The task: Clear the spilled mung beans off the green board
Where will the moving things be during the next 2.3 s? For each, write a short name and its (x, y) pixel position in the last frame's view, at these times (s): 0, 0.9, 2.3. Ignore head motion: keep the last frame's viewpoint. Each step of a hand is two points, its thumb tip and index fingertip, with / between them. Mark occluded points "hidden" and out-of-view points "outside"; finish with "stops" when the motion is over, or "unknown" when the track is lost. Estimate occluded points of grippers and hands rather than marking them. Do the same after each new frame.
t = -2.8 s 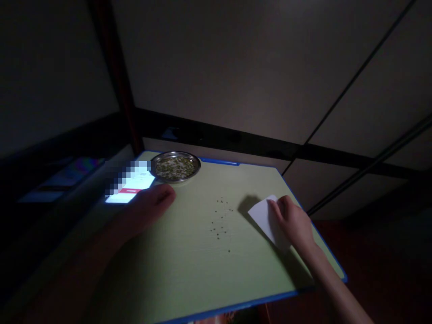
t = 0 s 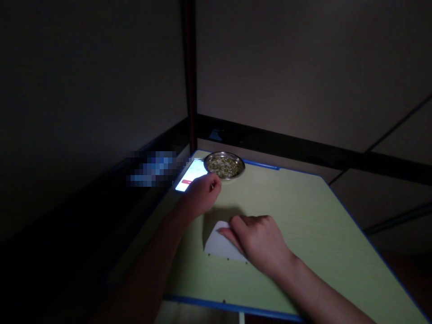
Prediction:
white plastic scraper: (226, 243) (227, 255) (223, 267)
spilled mung beans: (228, 260) (247, 272) (220, 277)
right hand: (222, 230)/(235, 233) (224, 249)/(238, 250) (231, 277)/(230, 278)

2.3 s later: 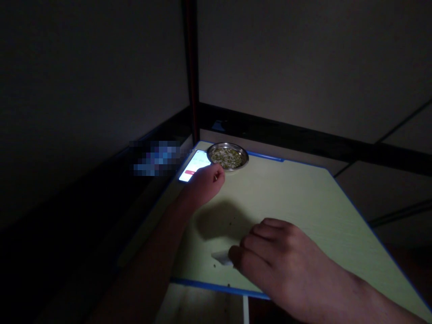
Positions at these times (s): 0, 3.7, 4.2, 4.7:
white plastic scraper: (228, 258) hidden (301, 279) (312, 294)
spilled mung beans: (225, 266) (256, 235) stops
left hand: (222, 175)/(222, 181) (224, 177)/(222, 183) (210, 190)/(208, 191) (191, 220)/(188, 214)

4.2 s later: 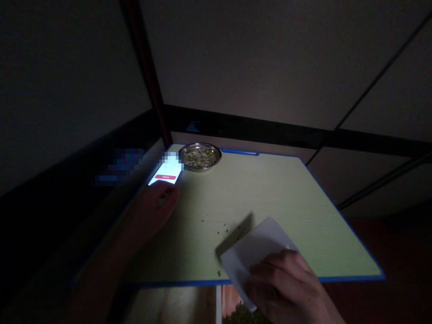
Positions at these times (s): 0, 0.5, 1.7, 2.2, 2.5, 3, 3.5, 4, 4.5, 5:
white plastic scraper: (259, 260) (272, 272) (282, 277) (278, 267) (272, 245) (296, 251) (314, 277) (304, 257) (280, 251) (278, 256)
left hand: (178, 192)/(178, 193) (162, 226)/(160, 220) stops
right hand: (261, 286)/(250, 281) (275, 309)/(261, 307) (285, 313)/(269, 307) (294, 280)/(278, 268) (286, 240)/(268, 231) (314, 260)/(300, 233) (321, 291)/(313, 277) (319, 264)/(317, 262) (291, 245)/(293, 246) (290, 251)/(294, 252)

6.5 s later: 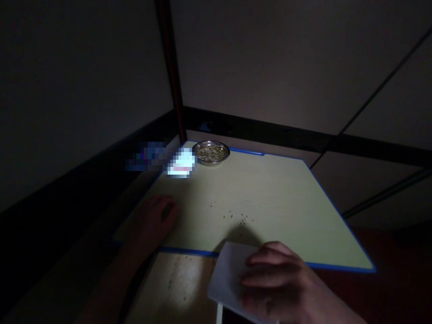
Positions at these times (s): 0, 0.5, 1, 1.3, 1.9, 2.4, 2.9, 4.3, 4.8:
white plastic scraper: (243, 279) (262, 280) (266, 225) (265, 224) (267, 236) (264, 236) (284, 211) (273, 231) (273, 216)
right hand: (247, 305)/(232, 320) outside/(250, 313) (277, 229)/(273, 226) (276, 221)/(276, 224) (277, 232)/(277, 231) (274, 231)/(275, 233) (294, 210)/(296, 210) (286, 227)/(289, 231) (285, 215)/(290, 220)

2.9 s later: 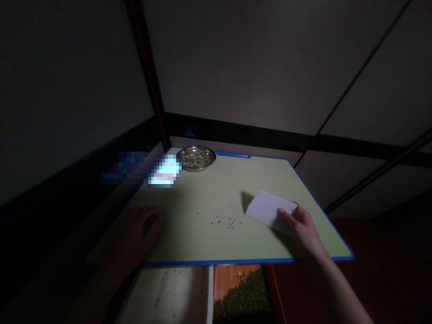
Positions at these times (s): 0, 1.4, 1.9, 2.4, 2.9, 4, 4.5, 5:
white plastic scraper: (271, 212) (262, 233) (260, 218) (253, 217) (250, 234) (255, 215) (258, 214) (254, 214)
spilled mung beans: (226, 221) (226, 221) (226, 221) (219, 221) (227, 257) (217, 221) stops
right hand: (280, 210)/(283, 210) (273, 228)/(276, 231) (272, 216)/(277, 220) (262, 215)/(268, 218) (257, 227)/(261, 228) (265, 211)/(269, 213) stops

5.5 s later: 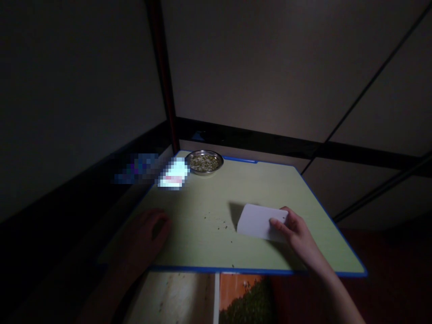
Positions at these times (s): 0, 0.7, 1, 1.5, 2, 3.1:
white plastic scraper: (262, 222) (263, 223) (265, 225) (256, 227) (261, 231) (247, 234)
spilled mung beans: (226, 228) (226, 228) (226, 228) (227, 232) (226, 232) (230, 261)
right hand: (272, 218)/(278, 223) (273, 220)/(279, 226) (275, 224)/(281, 229) (267, 225)/(272, 230) (270, 227)/(276, 233) (256, 228)/(258, 228)

